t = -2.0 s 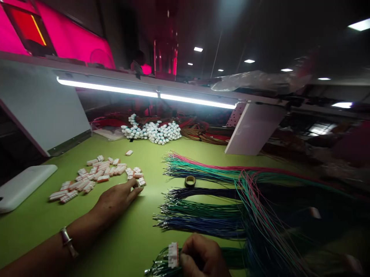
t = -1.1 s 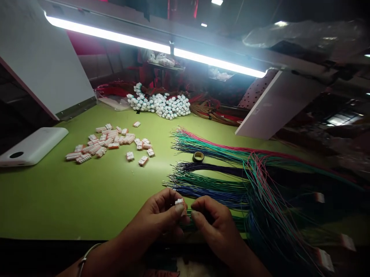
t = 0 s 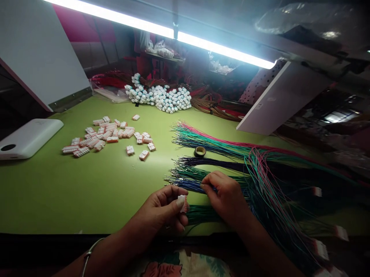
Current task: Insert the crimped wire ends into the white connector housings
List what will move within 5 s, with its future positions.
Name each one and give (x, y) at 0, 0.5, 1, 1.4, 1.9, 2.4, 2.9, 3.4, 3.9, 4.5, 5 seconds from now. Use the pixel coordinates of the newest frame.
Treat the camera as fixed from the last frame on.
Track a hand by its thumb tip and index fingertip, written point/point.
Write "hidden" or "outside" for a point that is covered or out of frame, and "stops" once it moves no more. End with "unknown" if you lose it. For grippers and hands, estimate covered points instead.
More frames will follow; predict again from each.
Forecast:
white and orange connector housing: (183, 203) (186, 201) (188, 203) (188, 203) (187, 202) (187, 204) (187, 205) (186, 205) (187, 203) (184, 195) (183, 197)
blue crimped wire: (201, 184) (197, 197) (200, 203) (197, 205) (196, 206) (194, 206) (193, 206) (192, 205) (193, 205) (194, 198) (193, 200)
left hand: (187, 199)/(186, 196) (189, 195)/(190, 196) (189, 197)/(192, 199) (188, 196)/(191, 200) (190, 198)/(189, 198) (192, 200)/(187, 200) (192, 200)/(188, 201) (192, 201)/(188, 202) (191, 199)/(188, 201) (189, 191)/(187, 190) (187, 192)/(186, 193)
right hand: (204, 183)/(204, 188) (200, 197)/(199, 202) (202, 203)/(203, 210) (200, 201)/(203, 212) (198, 202)/(205, 215) (196, 204)/(202, 217) (196, 207)/(198, 218) (196, 209)/(197, 218) (195, 207)/(196, 218) (213, 178)/(211, 179) (209, 178)/(210, 181)

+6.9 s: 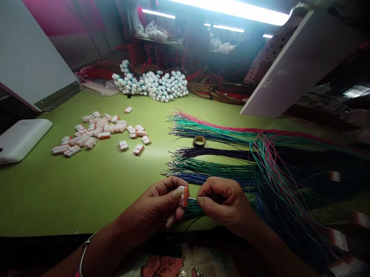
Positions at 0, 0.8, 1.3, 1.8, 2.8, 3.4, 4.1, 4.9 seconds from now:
white and orange connector housing: (184, 196) (183, 195) (186, 199) (185, 200) (192, 190) (182, 171) stops
green crimped wire: (197, 199) (193, 198) (193, 198) (192, 198) (203, 188) hidden hidden hidden
dark purple crimped wire: hidden hidden hidden hidden hidden (219, 151) (193, 145) (202, 150)
left hand: (185, 189)/(187, 190) (186, 190)/(185, 189) (190, 197)/(188, 195) (189, 198)/(186, 197) (197, 186)/(194, 184) (186, 168)/(184, 166) stops
right hand: (199, 199)/(202, 207) (197, 201)/(201, 211) (193, 199)/(200, 210) (195, 200)/(199, 210) (206, 190)/(207, 199) (224, 153)/(223, 157) (197, 148)/(196, 153) (204, 151)/(205, 157)

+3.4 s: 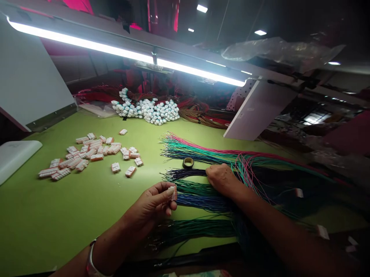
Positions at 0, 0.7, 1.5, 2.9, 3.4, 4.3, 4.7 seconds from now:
white and orange connector housing: (173, 194) (174, 196) (174, 196) (178, 200) (180, 201) (178, 199) (176, 194)
dark purple crimped wire: (206, 172) (184, 168) (191, 174) (188, 199) (186, 202) (185, 199) hidden
left hand: (177, 191)/(175, 188) (177, 191)/(176, 190) (177, 191)/(176, 191) (180, 195)/(183, 194) (182, 198)/(183, 198) (181, 194)/(182, 195) (179, 189)/(178, 188)
right hand: (211, 175)/(210, 178) (187, 171)/(186, 175) (193, 175)/(194, 180) (192, 200)/(191, 205) (191, 204)/(191, 209) (187, 200)/(188, 206) (199, 170)/(197, 168)

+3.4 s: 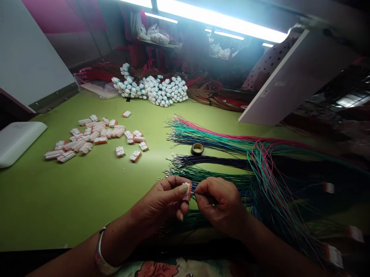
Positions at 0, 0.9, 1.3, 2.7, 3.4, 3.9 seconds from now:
white and orange connector housing: (187, 192) (186, 190) (183, 183) (185, 188) (186, 190) (187, 191)
dark navy crimped wire: hidden hidden (209, 157) (199, 178) (198, 184) (197, 184)
left hand: (190, 188)/(191, 188) (189, 184)/(190, 184) (186, 178)/(186, 177) (187, 184)/(189, 182) (188, 185)/(191, 183) (188, 185)/(191, 185)
right hand: (200, 195)/(200, 201) (196, 191)/(197, 198) (210, 157)/(208, 155) (201, 180)/(202, 185) (201, 185)/(202, 191) (200, 187)/(202, 193)

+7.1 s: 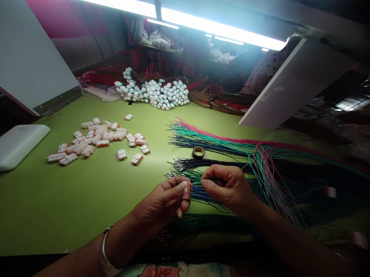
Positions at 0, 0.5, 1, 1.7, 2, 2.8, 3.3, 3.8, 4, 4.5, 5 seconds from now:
teal crimped wire: (201, 182) (198, 186) (195, 189) (193, 186) (196, 181) (196, 183) (196, 183) (195, 182) (195, 184) hidden hidden
pink crimped wire: hidden hidden hidden hidden hidden (214, 134) (219, 129) (225, 92) (204, 122) (197, 175) (199, 181)
left hand: (188, 185)/(190, 184) (190, 188)/(191, 187) (193, 191)/(193, 192) (190, 187)/(191, 188) (188, 181)/(187, 180) (188, 181)/(188, 182) (187, 180)/(186, 182) (186, 180)/(186, 182) (186, 181)/(186, 182) (188, 183)/(190, 183) (188, 183)/(190, 183)
right hand: (204, 183)/(205, 190) (202, 188)/(204, 194) (199, 190)/(201, 198) (197, 188)/(200, 194) (208, 153)/(208, 154) (214, 135)/(214, 132) (216, 130)/(217, 128) (230, 116)/(225, 122) (213, 131)/(211, 133) (201, 175)/(200, 178) (202, 182)/(203, 187)

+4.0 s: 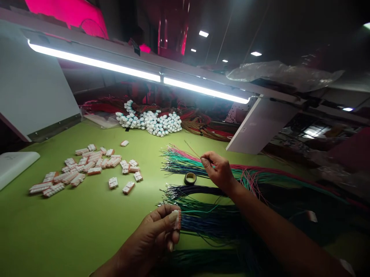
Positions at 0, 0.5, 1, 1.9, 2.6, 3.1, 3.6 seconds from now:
white and orange connector housing: (177, 219) (178, 218) (180, 219) (181, 222) (182, 223) stops
pink crimped wire: (195, 152) (190, 204) (192, 210) (190, 213) (188, 215) stops
left hand: (180, 210)/(179, 212) (182, 213)/(183, 213) (182, 213)/(184, 212) (184, 216)/(184, 214) (185, 218)/(183, 218) (186, 220)/(183, 222) (185, 220)/(183, 223)
right hand: (204, 160)/(202, 162) (194, 204)/(193, 207) (195, 211)/(195, 216) (193, 216)/(195, 221) (190, 217)/(192, 223) (190, 219)/(192, 227) (189, 219)/(193, 226)

